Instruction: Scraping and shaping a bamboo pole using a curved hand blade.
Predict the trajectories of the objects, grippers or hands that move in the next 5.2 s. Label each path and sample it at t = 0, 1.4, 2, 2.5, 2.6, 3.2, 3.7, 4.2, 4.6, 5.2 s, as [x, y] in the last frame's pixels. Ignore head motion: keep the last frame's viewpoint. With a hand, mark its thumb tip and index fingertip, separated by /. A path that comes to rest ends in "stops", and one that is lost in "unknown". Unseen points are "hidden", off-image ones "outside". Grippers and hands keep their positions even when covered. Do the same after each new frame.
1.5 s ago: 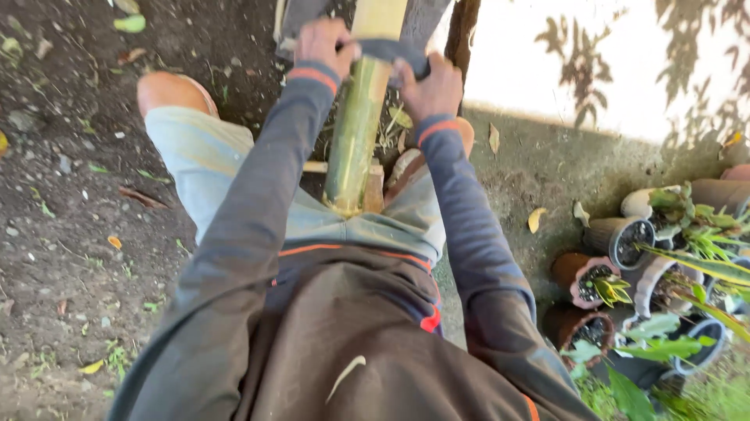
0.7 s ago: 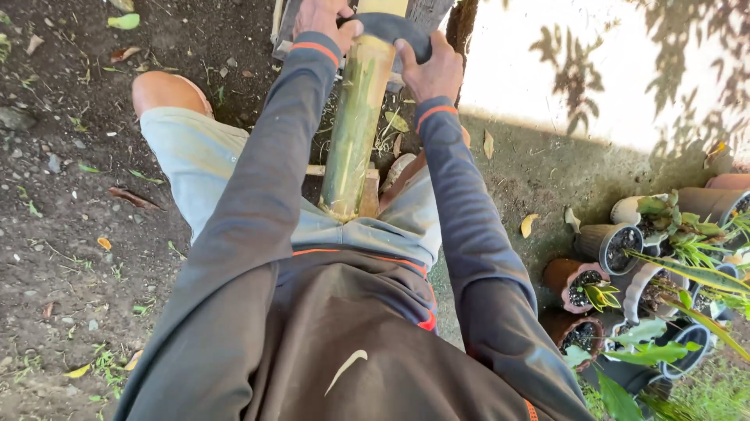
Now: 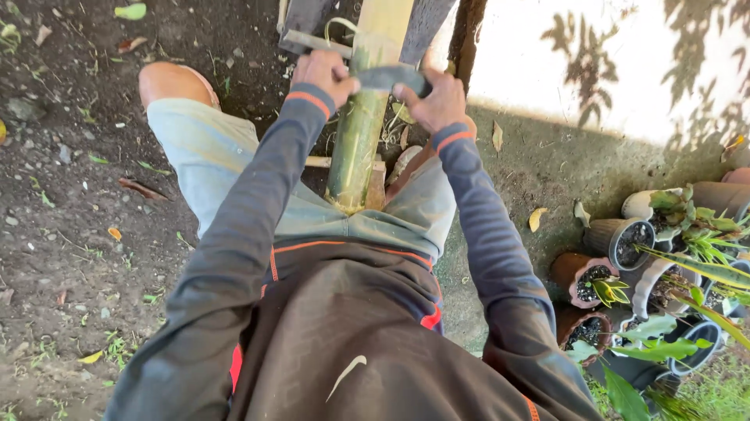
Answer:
curved hand blade: [390, 77] [398, 21] [397, 49] [394, 40] [393, 52] [389, 74] [388, 44] [388, 45] [386, 64] [386, 52]
left hand: [356, 83]/[342, 78] [362, 25]/[352, 15] [360, 42]/[347, 36] [360, 39]/[348, 31] [359, 52]/[345, 44] [350, 73]/[344, 73] [348, 48]/[343, 43] [349, 47]/[344, 46] [347, 65]/[339, 68] [348, 53]/[340, 51]
right hand: [396, 89]/[421, 98] [405, 42]/[429, 55] [401, 62]/[422, 63] [401, 58]/[427, 74] [400, 67]/[426, 81] [398, 91]/[424, 102] [396, 64]/[426, 73] [398, 62]/[426, 73] [394, 71]/[424, 78] [393, 66]/[421, 73]

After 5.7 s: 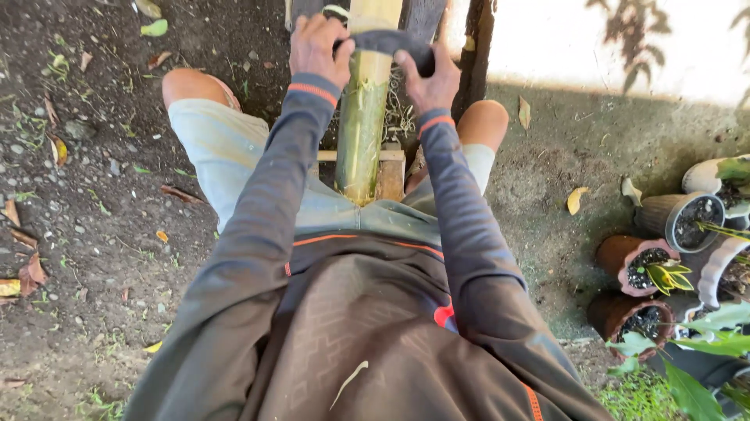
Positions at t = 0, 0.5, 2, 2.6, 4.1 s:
curved hand blade: [388, 42] [388, 50] [390, 24] [391, 23] [455, 29]
green bamboo pole: [366, 102] [366, 102] [366, 102] [366, 102] [380, 78]
left hand: [348, 44]/[340, 44] [349, 53]/[341, 52] [356, 31]/[346, 24] [352, 35]/[347, 37] [383, 4]/outside
right hand: [397, 50]/[423, 53] [395, 58]/[420, 60] [402, 40]/[439, 45] [397, 45]/[435, 48] [454, 51]/[445, 77]

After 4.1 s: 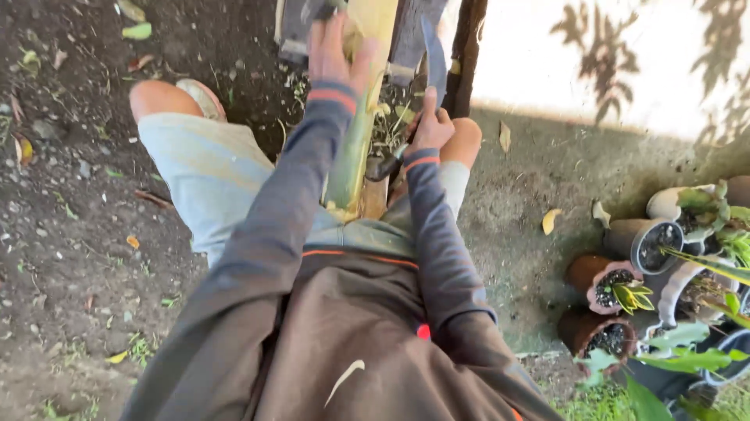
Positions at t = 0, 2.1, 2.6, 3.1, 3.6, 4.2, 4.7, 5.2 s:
curved hand blade: [435, 68] [387, 29] [392, 53] [384, 105] [456, 82] [371, 135] [368, 132] [372, 123]
green bamboo pole: [361, 111] [356, 117] [356, 117] [356, 117] [360, 113] [375, 105] stops
left hand: [365, 43]/[346, 16] [359, 21]/[349, 9] [366, 37]/[357, 31] [359, 77]/[358, 69] [384, 144]/[391, 135] [367, 134]/[366, 109] [349, 100]/[355, 79] [347, 89]/[356, 65]
right hand: [433, 88]/[425, 110] [392, 40]/[416, 55] [395, 63]/[413, 79] [415, 95]/[410, 114] [457, 80]/[442, 104] [384, 127]/[396, 134] [385, 120]/[396, 126] [390, 110]/[397, 121]

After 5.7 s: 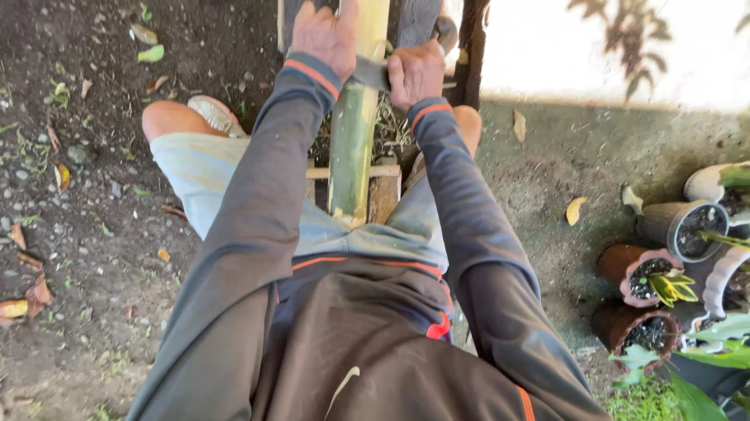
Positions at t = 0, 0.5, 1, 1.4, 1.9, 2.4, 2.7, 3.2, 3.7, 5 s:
curved hand blade: [369, 74] [349, 106] [357, 113] [359, 129] [357, 110] [360, 94] [362, 84] [366, 59] [374, 13] [390, 16]
left hand: [346, 31]/[351, 14] [327, 66]/[312, 67] [303, 66]/[302, 69] [299, 76]/[302, 81] [293, 67]/[291, 63] [294, 42]/[292, 40] [295, 27]/[291, 27] [295, 11]/[300, 21] outside [355, 18]/[352, 8]
right hand: [394, 56]/[401, 69] [368, 100]/[380, 102] [432, 72]/[420, 75] [433, 77]/[417, 76] [432, 62]/[419, 61] [438, 39]/[424, 39] [440, 30]/[429, 23] [456, 2]/[433, 2] outside [397, 29]/[408, 32]

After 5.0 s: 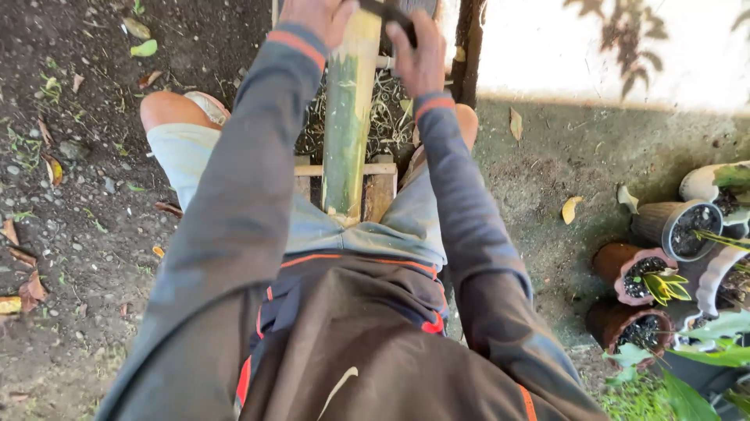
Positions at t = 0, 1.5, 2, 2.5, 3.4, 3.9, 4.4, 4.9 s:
curved hand blade: [384, 11] [391, 19] [379, 70] [386, 108] [365, 134] [361, 128] [366, 109] [369, 93]
left hand: [351, 12]/[348, 2] [354, 11]/[336, 3] [351, 64]/[345, 49] [361, 104]/[350, 95] [300, 82]/[305, 90] [295, 80]/[299, 87] [302, 57]/[305, 61] [303, 36]/[310, 44]
right hand: [391, 23]/[402, 27] [397, 36]/[415, 45] [386, 91]/[379, 82] [393, 128]/[405, 144] [431, 92]/[464, 90] [439, 79]/[430, 87] [446, 60]/[440, 63] [451, 42]/[442, 49]

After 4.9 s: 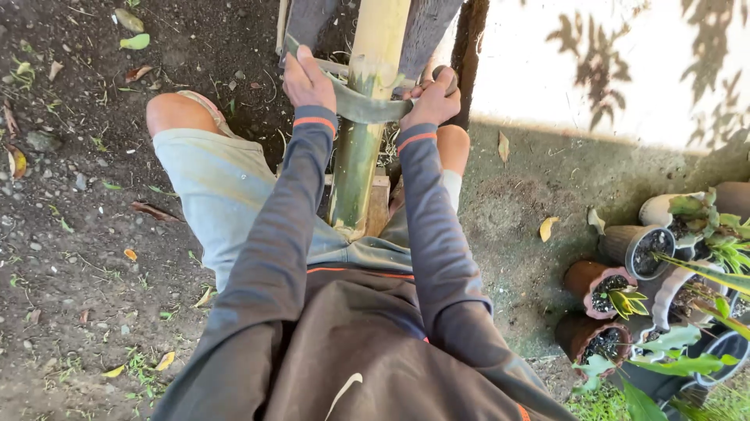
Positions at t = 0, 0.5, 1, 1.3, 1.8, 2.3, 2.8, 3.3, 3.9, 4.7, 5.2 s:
curved hand blade: [366, 109] [366, 104] [368, 110] [360, 143] [369, 106] [364, 114] [373, 101] [383, 60] [364, 152] [379, 121] [377, 110]
left hand: [303, 47]/[307, 55] [301, 44]/[306, 50] [305, 53]/[310, 64] [296, 94]/[302, 100] [301, 47]/[304, 56] [290, 65]/[300, 77] [305, 43]/[309, 57] [309, 38]/[314, 48] [300, 112]/[306, 114] [308, 77]/[310, 72] [307, 59]/[312, 69]
right hand: [450, 66]/[439, 71] [451, 60]/[441, 65] [451, 66]/[441, 72] [441, 96]/[432, 101] [458, 64]/[450, 67] [450, 65]/[441, 70] [457, 59]/[445, 68] [467, 13]/[454, 25] [447, 99]/[440, 103] [466, 79]/[458, 87] [466, 60]/[458, 63]

